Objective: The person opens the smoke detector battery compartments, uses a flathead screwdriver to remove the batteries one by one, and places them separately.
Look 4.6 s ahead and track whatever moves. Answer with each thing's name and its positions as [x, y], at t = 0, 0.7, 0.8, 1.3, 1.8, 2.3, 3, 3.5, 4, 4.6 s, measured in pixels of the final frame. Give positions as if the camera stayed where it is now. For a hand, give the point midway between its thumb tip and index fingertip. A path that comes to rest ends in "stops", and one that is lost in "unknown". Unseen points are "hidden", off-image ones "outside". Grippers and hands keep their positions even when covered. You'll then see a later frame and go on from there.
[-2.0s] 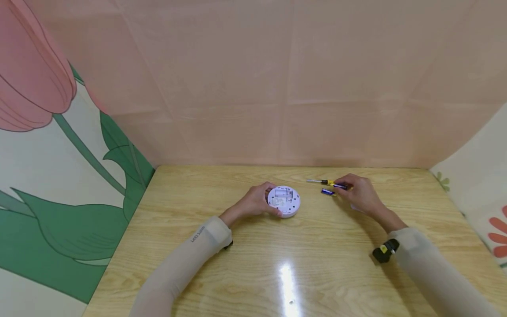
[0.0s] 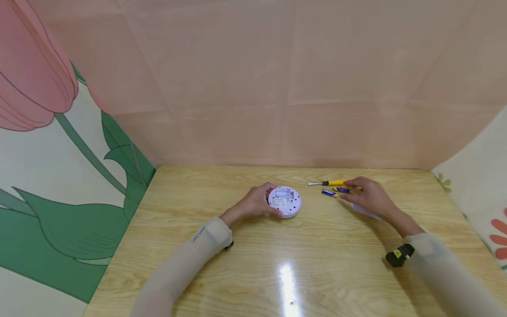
white detector cover plate: [361, 210] [361, 210] [361, 210] [361, 210] [364, 204] [364, 204] [364, 205] [364, 204] [362, 201] [355, 199]
right hand: [353, 191] [359, 199] [360, 200] [367, 203] [371, 206] [373, 206] [373, 207] [373, 207] [370, 204] [365, 202]

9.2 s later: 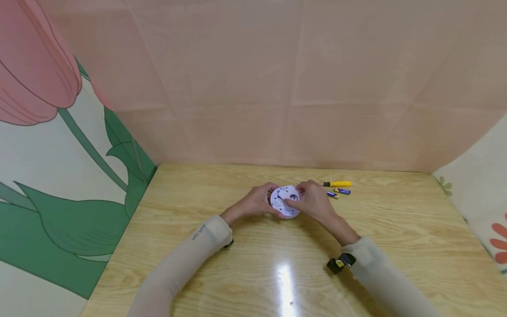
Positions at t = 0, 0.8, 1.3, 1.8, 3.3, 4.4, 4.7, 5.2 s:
left hand: [292, 204] [291, 204] [291, 204] [291, 204] [290, 197] [290, 194] stops

